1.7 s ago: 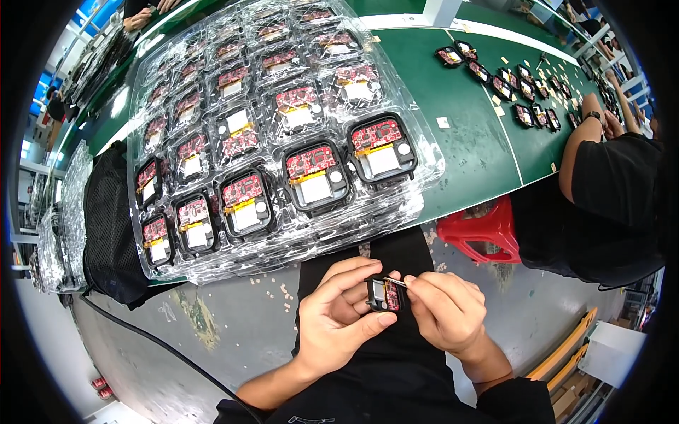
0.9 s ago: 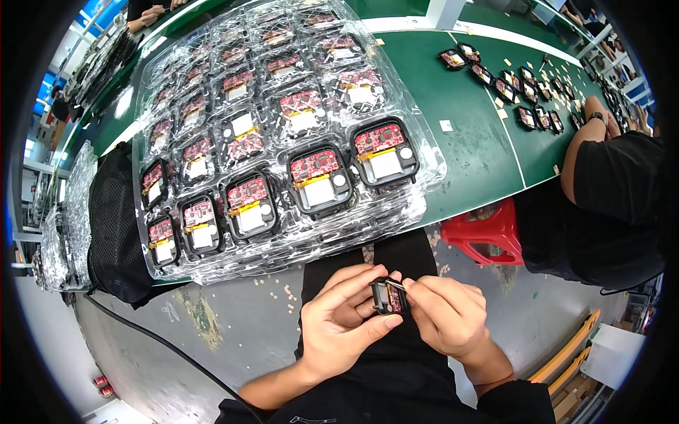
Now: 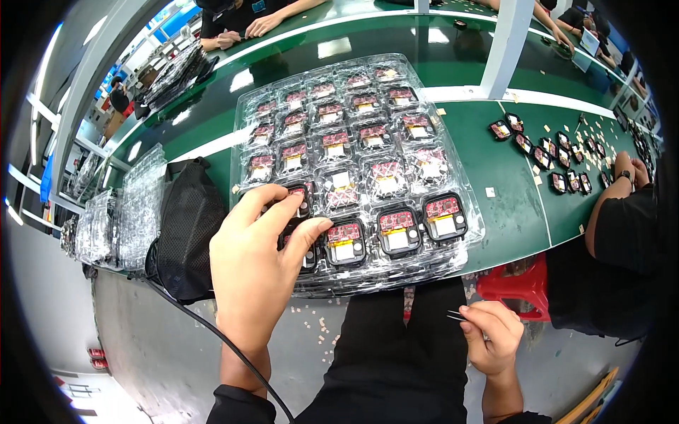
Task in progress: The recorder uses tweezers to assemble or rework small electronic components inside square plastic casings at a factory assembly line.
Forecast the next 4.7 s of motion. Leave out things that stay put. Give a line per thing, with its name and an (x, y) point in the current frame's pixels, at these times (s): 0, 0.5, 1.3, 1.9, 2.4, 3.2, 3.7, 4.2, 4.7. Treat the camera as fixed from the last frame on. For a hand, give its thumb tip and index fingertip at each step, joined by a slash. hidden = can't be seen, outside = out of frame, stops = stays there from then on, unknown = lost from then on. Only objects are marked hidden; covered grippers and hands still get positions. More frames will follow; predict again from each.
metal tweezers: (456, 315) (537, 185) (480, 346) (449, 315) stops
black square casing with red circuit board: (558, 182) (561, 182) (458, 319) (433, 316) stops
left hand: (315, 225)/(293, 193) (347, 257)/(280, 191) (442, 333)/(458, 289) (426, 343)/(427, 294) (431, 351)/(428, 301) (432, 346)/(425, 301) stops
right hand: (459, 320)/(464, 309) (526, 197)/(547, 178) (448, 350)/(473, 312) (452, 319)/(459, 307) (450, 322)/(457, 313) stops

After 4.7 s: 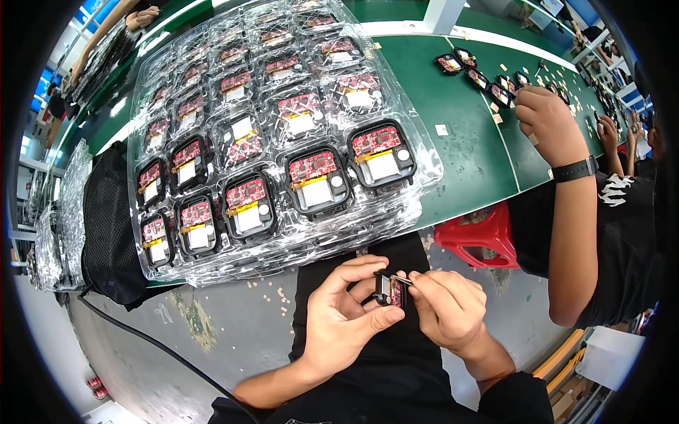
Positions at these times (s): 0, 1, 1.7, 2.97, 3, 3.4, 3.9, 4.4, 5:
metal tweezers: (403, 280) (412, 302) (430, 281) (490, 229) (487, 252) (427, 314) (392, 288) (390, 290) (397, 279)
black square casing with red circuit board: (390, 290) (391, 325) (242, 150) (237, 135) stops
black square casing with red circuit board: hidden (521, 114) (521, 114) (477, 207) (472, 230) (402, 295) (373, 300) (367, 297) (376, 304)
left hand: (397, 315)/(381, 267) (399, 354)/(383, 306) (254, 157)/(221, 142) (419, 331)/(417, 301) (408, 327)/(404, 294) (391, 331)/(387, 266) (353, 332)/(363, 270) (352, 327)/(363, 269) (368, 335)/(368, 277)
right hand: (410, 286)/(416, 274) (416, 305)/(421, 290) (427, 285)/(434, 275) (455, 226)/(488, 203) (437, 265)/(478, 229) (387, 354)/(422, 288) (407, 290)/(412, 281) (402, 290)/(407, 282) (410, 283)/(416, 278)

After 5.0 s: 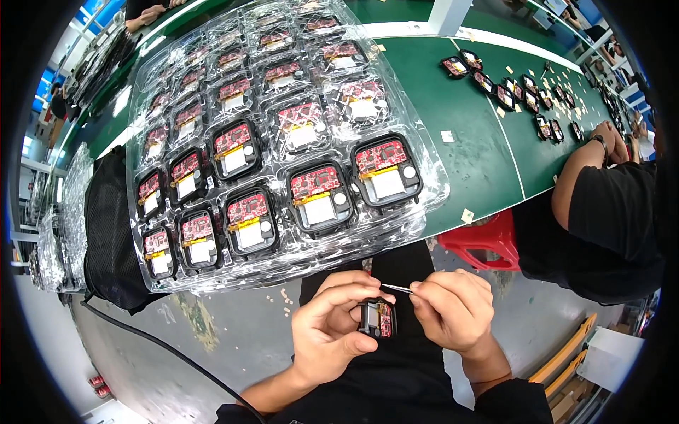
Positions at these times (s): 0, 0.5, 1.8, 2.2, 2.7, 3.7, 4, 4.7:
metal tweezers: (399, 288) (402, 299) (398, 298) (397, 299) (397, 297) (464, 152) (453, 143) (497, 104)
black square casing with red circuit board: (378, 319) (380, 310) (381, 312) (378, 313) (380, 310) (307, 182) (275, 147) (297, 124)
left hand: (370, 347)/(370, 287) (373, 339)/(372, 279) (378, 341)/(374, 284) (377, 343)/(370, 280) (385, 341)/(376, 281) (328, 230)/(289, 204) (295, 147)/(276, 119) (317, 173)/(298, 148)
right hand: (412, 292)/(418, 287) (412, 302)/(419, 291) (407, 302)/(412, 294) (406, 304)/(411, 294) (406, 301)/(412, 295) (468, 162)/(471, 155) (459, 157)/(462, 150) (490, 110)/(503, 101)

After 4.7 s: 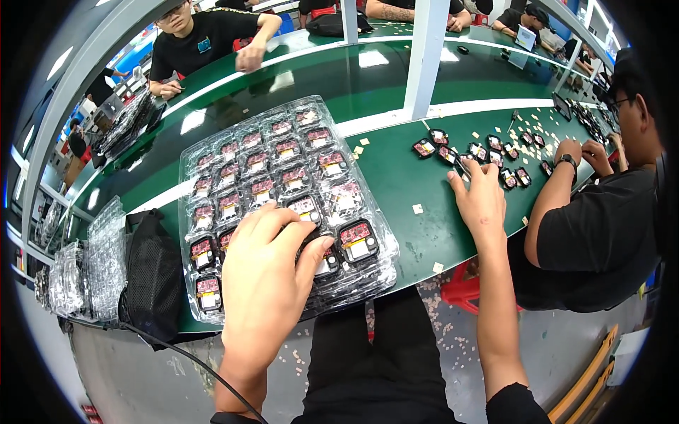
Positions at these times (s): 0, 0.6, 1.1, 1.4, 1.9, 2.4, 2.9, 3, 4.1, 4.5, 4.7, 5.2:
metal tweezers: (464, 169) (467, 274) (423, 340) (406, 327) (403, 330) (401, 330) (394, 336) (409, 337) (422, 315) (426, 293) (443, 226) (449, 179)
black square casing with red circuit board: (467, 165) (441, 252) (391, 331) (387, 333) (389, 335) (388, 336) (381, 343) (373, 362) (348, 196) stops
black square casing with red circuit board: (447, 155) (447, 155) (447, 155) (447, 155) (447, 155) (447, 155) (447, 155) (447, 155) (447, 155) (447, 155) (447, 155) (446, 175)
left hand: (317, 244)/(305, 228) (414, 354)/(407, 323) (389, 353)/(388, 307) (395, 365)/(380, 316) (399, 363)/(383, 317) (398, 365)/(382, 322) (394, 371)/(375, 328) (386, 392)/(368, 348) (322, 210)/(327, 194) (330, 224)/(347, 198) (324, 231)/(351, 200) (319, 238)/(346, 204)
right hand: (457, 176)/(469, 164) (436, 277)/(461, 244) (394, 365)/(413, 311) (411, 330)/(419, 322) (409, 334)/(417, 326) (405, 333)/(411, 326) (397, 341)/(402, 330) (405, 339)/(413, 329) (416, 319)/(423, 308) (425, 295)/(429, 285) (444, 230)/(447, 221) (446, 182)/(455, 172)

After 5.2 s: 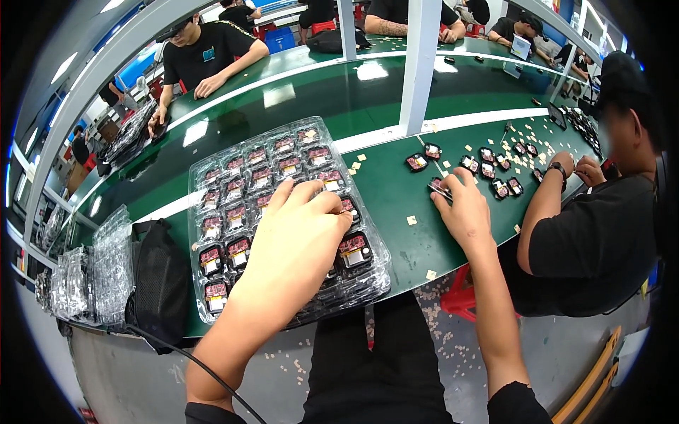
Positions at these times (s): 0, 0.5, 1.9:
metal tweezers: (441, 192) (465, 292) (398, 330)
black square casing with red circuit board: (438, 188) (433, 268) (382, 331)
left hand: (319, 248)/(343, 217) (372, 270)/(391, 248) (383, 356)/(371, 317)
right hand: (438, 195)/(447, 185) (423, 291)/(451, 260) (406, 334)/(408, 326)

